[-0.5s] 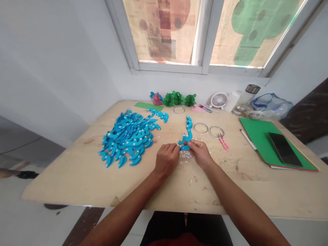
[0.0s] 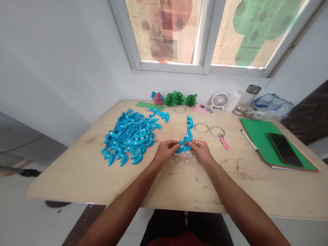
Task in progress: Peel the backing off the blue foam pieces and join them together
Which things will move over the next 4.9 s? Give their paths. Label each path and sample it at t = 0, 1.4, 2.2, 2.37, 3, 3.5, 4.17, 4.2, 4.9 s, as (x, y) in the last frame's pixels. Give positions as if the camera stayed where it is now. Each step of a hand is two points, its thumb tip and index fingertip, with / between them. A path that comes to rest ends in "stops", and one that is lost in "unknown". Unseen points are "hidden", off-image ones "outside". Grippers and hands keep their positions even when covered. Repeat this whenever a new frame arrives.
left hand: (180, 145)/(181, 145) (184, 139)/(183, 140) (184, 139)/(184, 142) (184, 139)/(183, 142) (183, 140)/(183, 142) (183, 140)/(182, 136) stops
right hand: (188, 143)/(185, 144) (189, 142)/(186, 143) (186, 144)/(185, 149) (186, 144)/(185, 150) (186, 145)/(188, 152) (186, 144)/(186, 150) (186, 144)/(184, 145) stops

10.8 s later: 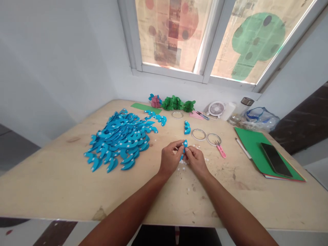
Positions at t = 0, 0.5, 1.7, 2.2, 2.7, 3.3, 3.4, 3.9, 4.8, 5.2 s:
joined blue foam crescents: (184, 149) (186, 148) (185, 152) (185, 153) (184, 153) (184, 153) (185, 154) (183, 156) (184, 154) (183, 157)
left hand: (183, 147)/(185, 141) (184, 149)/(187, 145) (185, 149)/(188, 147) (185, 148)/(187, 148) (184, 147)/(186, 149) (185, 148)/(188, 148) (185, 148)/(188, 148) (185, 149)/(188, 149) (185, 149)/(186, 151) (186, 151)/(187, 154)
right hand: (186, 149)/(185, 158) (185, 150)/(185, 158) (186, 149)/(186, 159) (187, 149)/(186, 158) (186, 150)/(186, 160) (188, 148)/(186, 158) (187, 148)/(186, 158) (187, 149)/(187, 159) (189, 148)/(188, 150) (189, 149)/(189, 151)

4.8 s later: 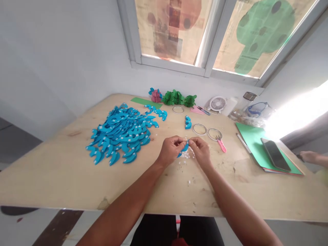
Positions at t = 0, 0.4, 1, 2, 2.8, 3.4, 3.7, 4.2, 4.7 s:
right hand: (190, 142)/(189, 144) (190, 143)/(190, 146) (193, 139)/(189, 144) (188, 145)/(186, 146) (188, 146)/(186, 148) stops

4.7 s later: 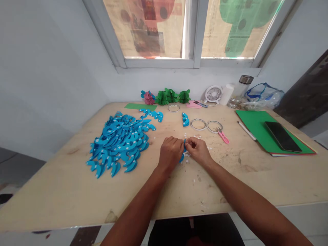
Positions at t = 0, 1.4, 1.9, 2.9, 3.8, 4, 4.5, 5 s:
left hand: (182, 143)/(182, 148) (181, 144)/(183, 145) (183, 142)/(184, 144) (182, 142)/(183, 141) (184, 144)/(183, 149) (178, 142)/(179, 144) (180, 142)/(182, 142) (183, 144)/(184, 144)

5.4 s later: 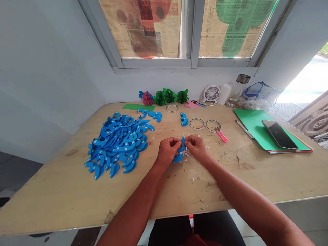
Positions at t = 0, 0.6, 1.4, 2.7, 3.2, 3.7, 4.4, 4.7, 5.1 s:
joined blue foam crescents: (181, 150) (180, 149) (180, 148) (182, 139) (183, 140) (180, 139) (186, 134) stops
left hand: (182, 143)/(183, 145) (183, 142)/(182, 143) (182, 141)/(182, 142) (180, 141)/(181, 142) (181, 142)/(182, 142) (179, 139)/(180, 140) (183, 143)/(183, 139) stops

